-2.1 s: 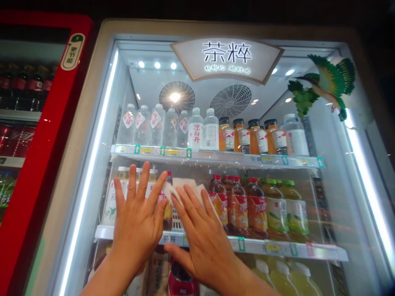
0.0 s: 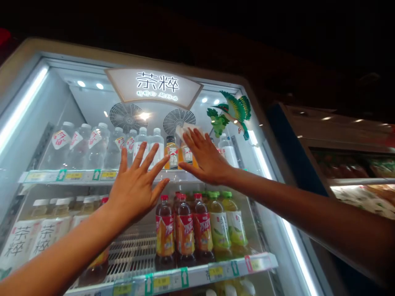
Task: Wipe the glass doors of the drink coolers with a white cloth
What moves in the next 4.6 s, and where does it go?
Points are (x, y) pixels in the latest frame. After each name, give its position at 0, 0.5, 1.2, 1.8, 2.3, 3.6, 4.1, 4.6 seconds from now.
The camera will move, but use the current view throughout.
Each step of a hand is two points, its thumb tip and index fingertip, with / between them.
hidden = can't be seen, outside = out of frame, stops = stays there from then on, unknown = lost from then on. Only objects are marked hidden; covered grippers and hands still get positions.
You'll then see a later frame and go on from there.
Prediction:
white cloth: (188, 136) (113, 143) (51, 136) (119, 148) (188, 146) (213, 161) (136, 203) (74, 232)
left hand: (165, 178)/(168, 155) (88, 171)/(94, 147) (25, 180)/(31, 150) (91, 187)/(93, 160) (162, 185)/(161, 159) (183, 194)/(184, 166) (105, 230)/(109, 193) (19, 277)/(33, 231)
right hand: (176, 178)/(179, 141) (105, 187)/(104, 143) (33, 190)/(43, 144) (117, 197)/(108, 157) (183, 187)/(179, 149) (198, 209)/(202, 168) (120, 265)/(127, 202) outside/(43, 247)

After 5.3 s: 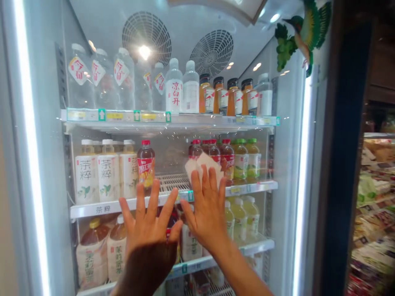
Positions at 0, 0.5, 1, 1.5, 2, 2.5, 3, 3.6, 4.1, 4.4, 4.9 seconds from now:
white cloth: (204, 173) (256, 170) (294, 182) (315, 160) (244, 186) (172, 211) (187, 211) (206, 218) (282, 200) (247, 197) (234, 200)
left hand: (179, 218)/(175, 189) (231, 200)/(239, 175) (267, 196)/(273, 171) (249, 197)/(254, 174) (190, 212)/(193, 188) (129, 231)/(120, 207) (114, 242)/(108, 220) (164, 233)/(167, 211) (215, 220)/(220, 200) stops
right hand: (182, 202)/(194, 176) (234, 195)/(251, 173) (270, 191)/(290, 170) (280, 185)/(303, 165) (215, 216)/(235, 188) (157, 238)/(164, 211) (156, 235)/(169, 213) (186, 246)/(202, 217) (252, 224)/(270, 204) (232, 229)/(244, 201) (222, 246)/(234, 211)

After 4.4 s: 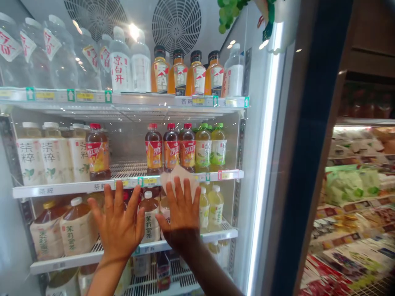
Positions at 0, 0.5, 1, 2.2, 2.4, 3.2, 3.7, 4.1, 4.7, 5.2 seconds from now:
white cloth: (179, 184) (166, 187) (167, 221) (234, 192) (239, 218) (199, 215) (157, 185) (106, 190) (103, 241) (110, 233)
right hand: (157, 216)/(170, 188) (141, 230)/(156, 198) (139, 248)/(154, 208) (205, 217)/(226, 194) (214, 222)/(235, 204) (175, 237)/(193, 206) (123, 236)/(146, 197) (65, 242)/(91, 202) (69, 270)/(91, 233) (107, 242)/(95, 225)

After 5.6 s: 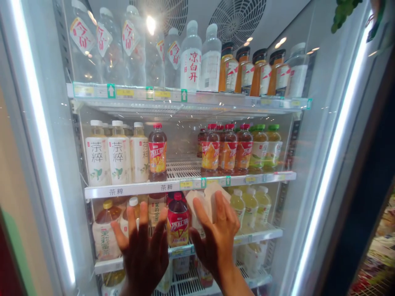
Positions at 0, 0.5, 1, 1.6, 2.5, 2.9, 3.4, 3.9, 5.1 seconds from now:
white cloth: (210, 203) (201, 198) (235, 194) (278, 178) (235, 153) (183, 127) (148, 67) (171, 114) (314, 184)
left hand: (162, 227)/(166, 208) (158, 226)/(165, 209) (184, 219)/(192, 201) (238, 184)/(266, 160) (189, 174)/(206, 146) (144, 176)/(150, 145) (106, 183)/(95, 150) (116, 177)/(108, 144) unknown
right hand: (193, 216)/(197, 196) (189, 215)/(190, 191) (215, 221)/(227, 186) (265, 200)/(283, 161) (231, 195)/(223, 148) (178, 179)/(161, 126) (129, 148)/(116, 83) (160, 182)/(150, 122) (299, 212)/(314, 172)

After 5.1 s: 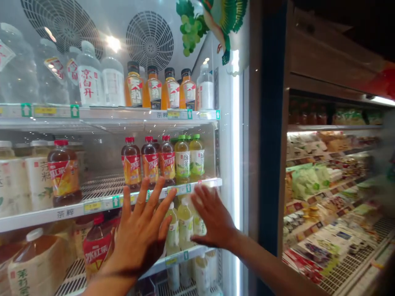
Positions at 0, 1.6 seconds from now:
white cloth: (202, 197) outside
right hand: (193, 228)/(198, 186) outside/(63, 294)

